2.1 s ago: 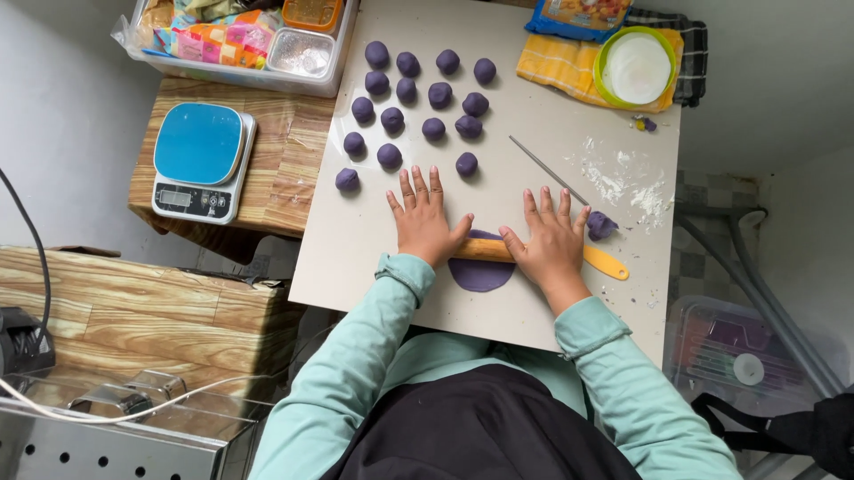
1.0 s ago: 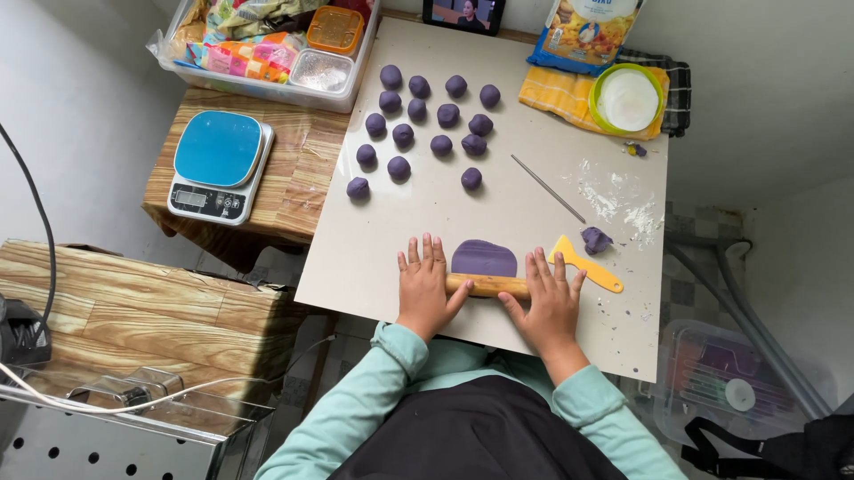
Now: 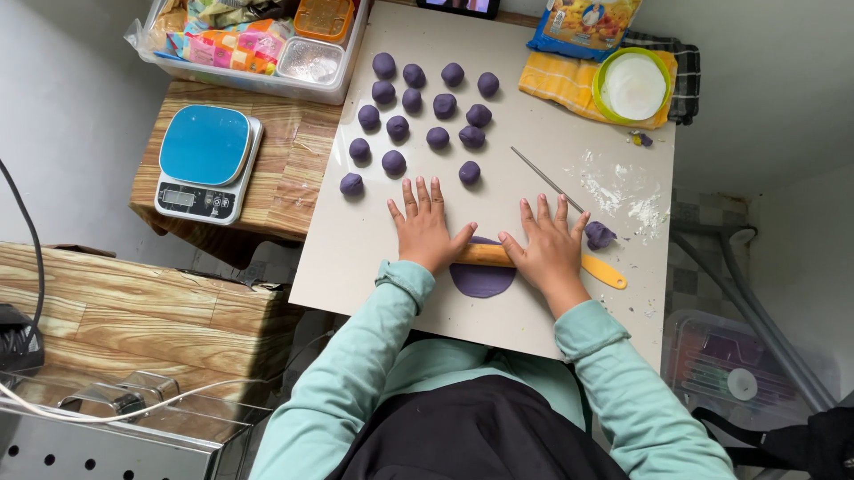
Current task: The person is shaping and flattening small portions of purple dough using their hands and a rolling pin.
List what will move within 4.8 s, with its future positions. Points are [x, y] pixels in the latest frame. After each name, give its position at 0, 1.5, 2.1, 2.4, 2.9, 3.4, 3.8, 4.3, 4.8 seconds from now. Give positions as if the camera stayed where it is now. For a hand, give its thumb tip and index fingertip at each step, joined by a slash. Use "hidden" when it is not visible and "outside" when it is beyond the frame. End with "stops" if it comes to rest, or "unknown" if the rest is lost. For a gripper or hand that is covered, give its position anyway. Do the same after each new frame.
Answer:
wooden rolling pin: [486, 255] [485, 254] [484, 257] [484, 265] [485, 281] [484, 253] [486, 247] [485, 271] [484, 240]
left hand: [475, 226]/[435, 180] [470, 227]/[433, 179] [469, 233]/[432, 187] [471, 250]/[435, 205] [473, 282]/[435, 236] [475, 229]/[435, 178] [473, 212]/[432, 167] [476, 271]/[439, 214] [478, 209]/[438, 158]
right hand: [501, 234]/[524, 203] [498, 230]/[523, 196] [499, 235]/[522, 206] [500, 251]/[523, 222] [500, 282]/[529, 245] [498, 231]/[522, 196] [496, 218]/[527, 183] [498, 270]/[527, 229] [496, 217]/[526, 176]

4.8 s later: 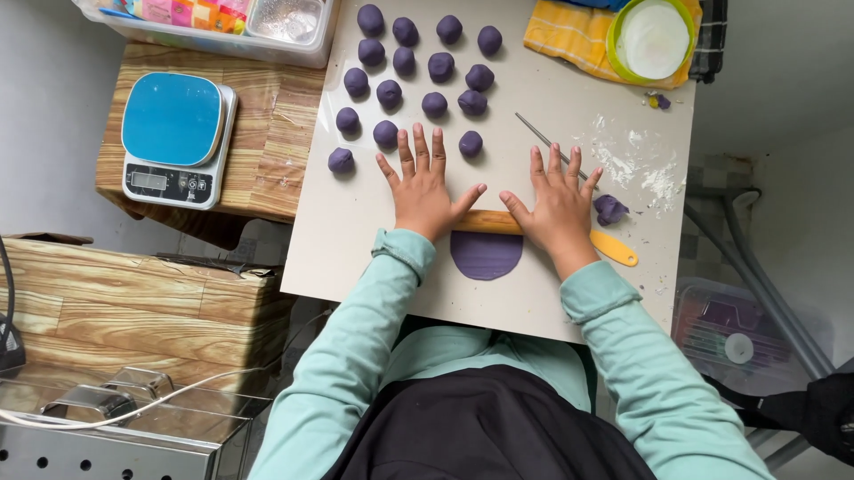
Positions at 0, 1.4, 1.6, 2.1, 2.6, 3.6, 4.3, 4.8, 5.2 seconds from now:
wooden rolling pin: [490, 221] [491, 253] [489, 258] [551, 160] [545, 133] [539, 144] [527, 137] [538, 135] [538, 136]
thin metal rod: [552, 145] [552, 145] [552, 145] [552, 145] [552, 145] [570, 158] [568, 139] [578, 155] [578, 155]
left hand: [483, 188]/[438, 130] [482, 260]/[441, 204] [477, 273]/[439, 221] [495, 285]/[473, 224] [495, 284]/[477, 224] [518, 265]/[494, 211] [520, 265]/[501, 217] [519, 262]/[500, 209] [515, 264]/[494, 220]
right hand: [503, 196]/[535, 149] [501, 260]/[533, 216] [507, 273]/[531, 233] [544, 214]/[571, 192] [541, 185]/[565, 151] [538, 196]/[565, 162] [533, 196]/[526, 176] [525, 195]/[528, 178] [524, 197]/[532, 177]

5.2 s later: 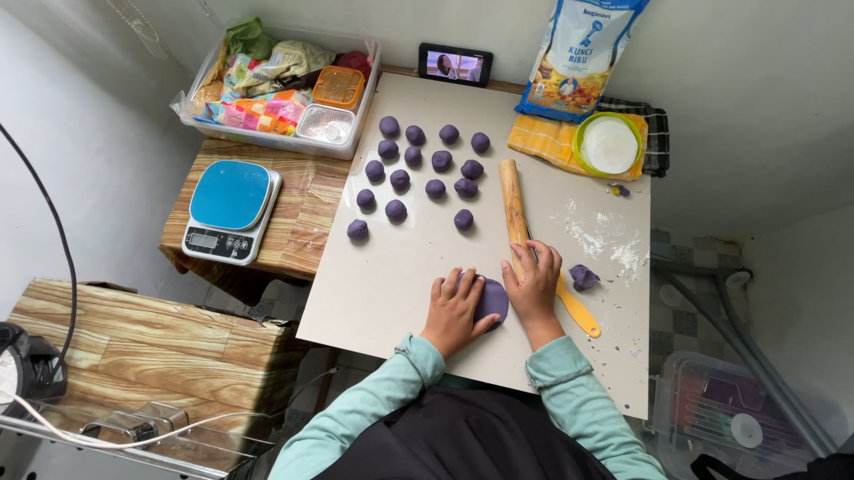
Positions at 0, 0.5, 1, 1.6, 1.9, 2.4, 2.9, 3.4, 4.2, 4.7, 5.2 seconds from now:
left hand: [498, 317]/[480, 280] [503, 311]/[487, 279] [511, 317]/[495, 280] [511, 342]/[494, 283] [488, 328]/[472, 292] [488, 325]/[472, 284] [500, 326]/[474, 289] [491, 321]/[475, 283] [485, 298]/[480, 273] stops

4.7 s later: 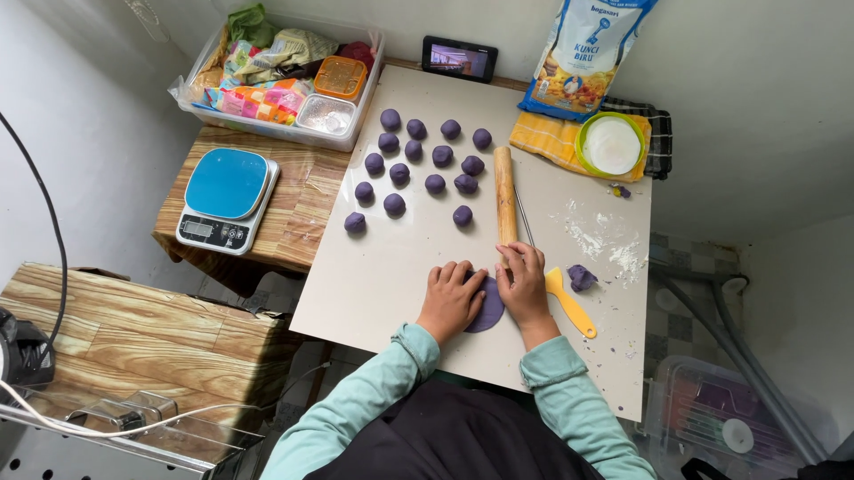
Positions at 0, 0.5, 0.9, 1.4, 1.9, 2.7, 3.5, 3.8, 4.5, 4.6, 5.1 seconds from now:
yellow plastic scraper: [570, 304] [570, 304] [570, 304] [570, 304] [570, 304] [559, 292] [567, 300] [568, 301] [584, 304] [581, 301] [537, 281]
right hand: [499, 264]/[498, 247] [504, 258]/[509, 248] [506, 260]/[508, 251] [498, 264]/[499, 256] [510, 261]/[505, 251] [559, 299]/[567, 290] [575, 327]/[589, 320] [575, 327]/[591, 320] [593, 301]/[600, 301] [591, 295]/[597, 296] [547, 269]/[550, 267]

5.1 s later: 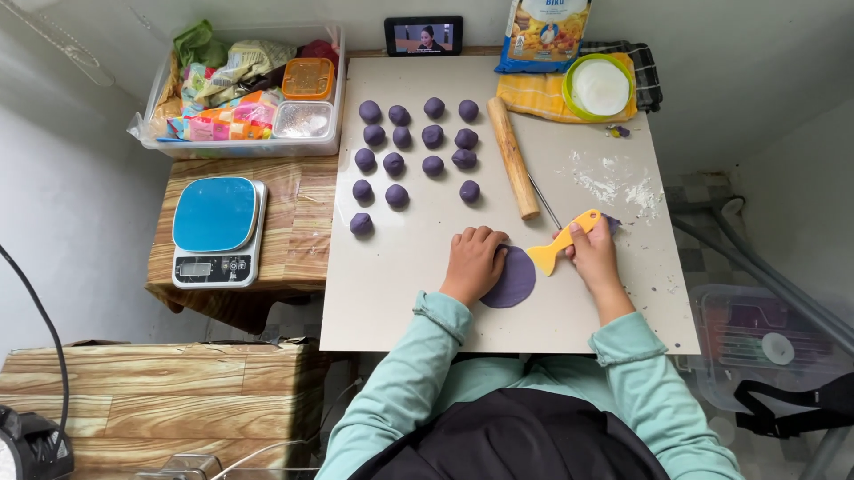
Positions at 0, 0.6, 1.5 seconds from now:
right hand: [574, 223]/[576, 221] [577, 223]/[579, 221] [558, 215]/[560, 215]

